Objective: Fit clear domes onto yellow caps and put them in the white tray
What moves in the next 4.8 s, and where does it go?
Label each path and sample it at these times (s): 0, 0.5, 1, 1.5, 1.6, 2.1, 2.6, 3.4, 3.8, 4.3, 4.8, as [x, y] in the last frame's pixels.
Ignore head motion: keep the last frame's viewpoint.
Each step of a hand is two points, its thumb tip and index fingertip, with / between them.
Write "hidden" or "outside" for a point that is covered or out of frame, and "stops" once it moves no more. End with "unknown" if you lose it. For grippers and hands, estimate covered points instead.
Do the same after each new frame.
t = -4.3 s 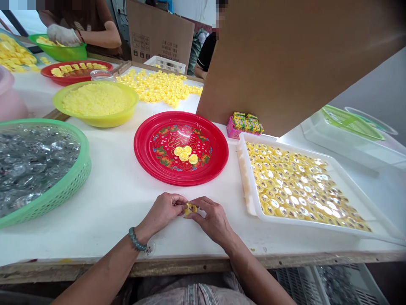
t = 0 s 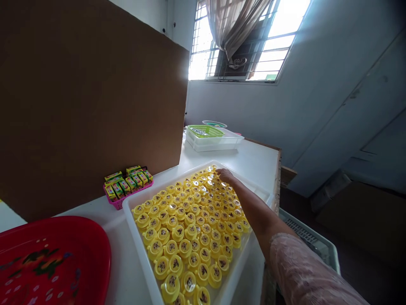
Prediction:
right hand: [215, 175]/[215, 173] [214, 175]/[214, 173] [197, 176]/[193, 170] outside outside unknown

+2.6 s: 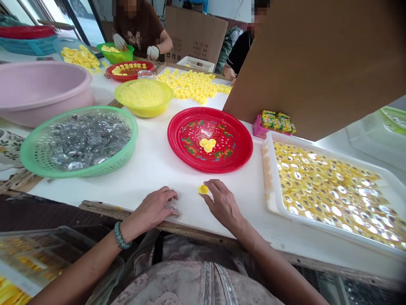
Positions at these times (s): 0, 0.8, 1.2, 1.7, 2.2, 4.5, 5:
yellow cap: [204, 190] [204, 188] [204, 188] [204, 188] [203, 189] [392, 182] [379, 180]
clear printed dome: [171, 204] [190, 197] [206, 194] [206, 204] [208, 188] [397, 181] [382, 179]
left hand: [177, 210]/[178, 202] [195, 191]/[190, 189] [203, 194]/[204, 195] [210, 201]/[207, 206] [198, 188]/[203, 186] unknown
right hand: [206, 193]/[202, 186] [194, 203]/[187, 201] [207, 194]/[207, 196] [208, 211]/[206, 200] [209, 192]/[204, 185] [386, 182]/[392, 183] [380, 179]/[385, 179]

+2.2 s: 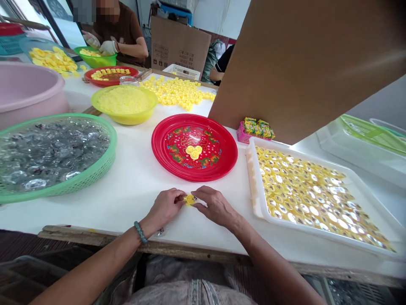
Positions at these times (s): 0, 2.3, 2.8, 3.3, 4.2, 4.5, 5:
yellow cap: [189, 200] [355, 181] [345, 179] hidden hidden hidden hidden
yellow cap: [198, 150] [198, 150] [198, 150] [198, 150] [204, 159] [207, 164] [189, 204]
clear printed dome: [193, 198] [358, 179] [347, 178] hidden hidden hidden hidden
right hand: [195, 203]/[190, 195] [350, 181]/[355, 181] [346, 178]/[349, 177] [347, 161]/[346, 155] unknown

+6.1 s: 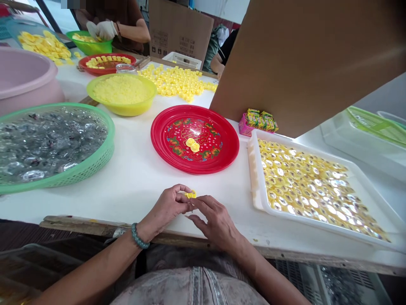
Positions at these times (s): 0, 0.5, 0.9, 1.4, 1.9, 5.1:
yellow cap: [190, 195] [191, 196] [191, 193] [191, 197] [191, 194] [354, 178]
clear printed dome: [191, 204] [197, 204] [193, 202] [196, 205] [196, 203] [354, 177]
right hand: [193, 215]/[187, 204] [195, 209]/[194, 198] [192, 218]/[189, 200] [194, 212]/[196, 204] [197, 208]/[194, 199] [354, 175]/[358, 175]

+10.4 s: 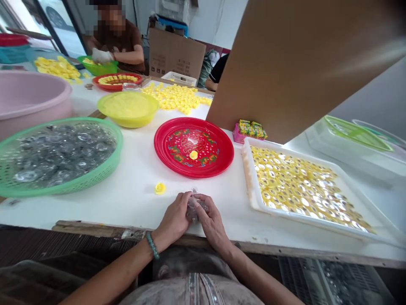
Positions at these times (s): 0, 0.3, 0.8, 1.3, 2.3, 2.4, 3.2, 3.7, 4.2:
yellow cap: [160, 188] [160, 188] [160, 188] [160, 188] [160, 188] [160, 188] [160, 188] [163, 187] [168, 192]
handful of clear domes: [193, 209] [193, 214] [193, 215] [191, 218] stops
clear printed dome: hidden hidden hidden [192, 187] [187, 191] [187, 190] [161, 193] [158, 179] [160, 185]
left hand: [190, 213]/[196, 194] [187, 220]/[196, 200] [185, 192]/[194, 186] [189, 186]/[191, 189] [186, 192]/[188, 192] [185, 193]/[187, 192] [164, 193]/[167, 191] [158, 181]/[168, 178] [161, 184]/[166, 184]
right hand: [197, 203]/[193, 197] [202, 211]/[197, 198] [207, 203]/[200, 199] [199, 197]/[194, 186] [191, 188]/[191, 192] [191, 188]/[191, 192] [167, 201]/[161, 190] [171, 193]/[169, 186] [177, 194]/[173, 186]

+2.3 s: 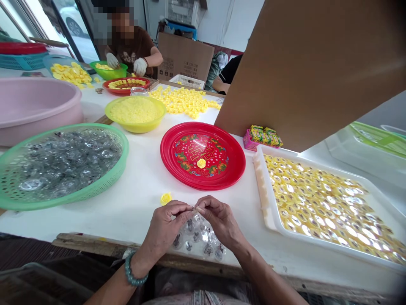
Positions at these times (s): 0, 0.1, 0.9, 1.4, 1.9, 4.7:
yellow cap: [166, 199] [166, 199] [166, 199] [168, 198] [174, 203] [287, 212]
clear printed dome: [195, 209] [194, 208] [166, 210] [163, 192] [165, 198] [306, 213]
left hand: [193, 211]/[195, 210] [192, 212]/[194, 211] [169, 210]/[172, 206] [163, 195]/[173, 191] [166, 197]/[171, 196] unknown
right hand: [200, 208]/[199, 211] [199, 207]/[199, 211] [172, 219]/[166, 207] [176, 209]/[174, 201] [183, 210]/[179, 200] [307, 219]/[307, 219]

